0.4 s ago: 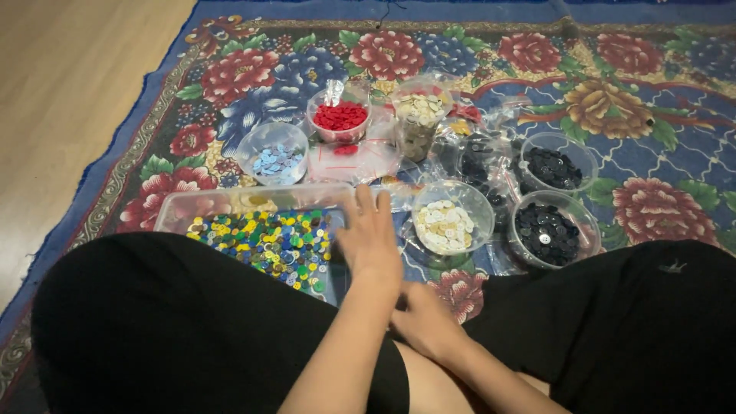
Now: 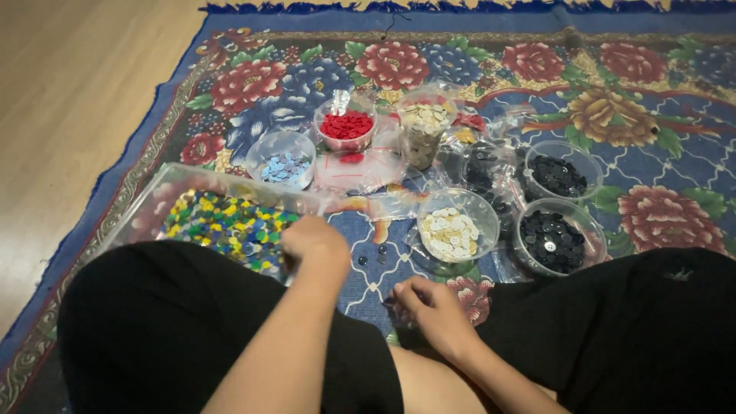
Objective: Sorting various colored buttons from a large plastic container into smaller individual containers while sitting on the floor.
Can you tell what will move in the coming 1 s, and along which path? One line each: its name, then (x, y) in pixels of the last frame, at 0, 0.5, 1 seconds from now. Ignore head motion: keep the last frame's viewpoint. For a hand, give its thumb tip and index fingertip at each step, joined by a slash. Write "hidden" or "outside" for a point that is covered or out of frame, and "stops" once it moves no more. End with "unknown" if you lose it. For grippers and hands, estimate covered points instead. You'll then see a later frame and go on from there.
large clear plastic container of mixed colored buttons: (213, 228) (178, 220) (157, 227)
small black button: (390, 300) (403, 299) (542, 231)
left hand: (317, 242)/(307, 247) (280, 235)/(265, 232) (271, 228)/(230, 191)
right hand: (399, 289)/(391, 304) (411, 296)/(406, 304) (529, 241)/(530, 247)

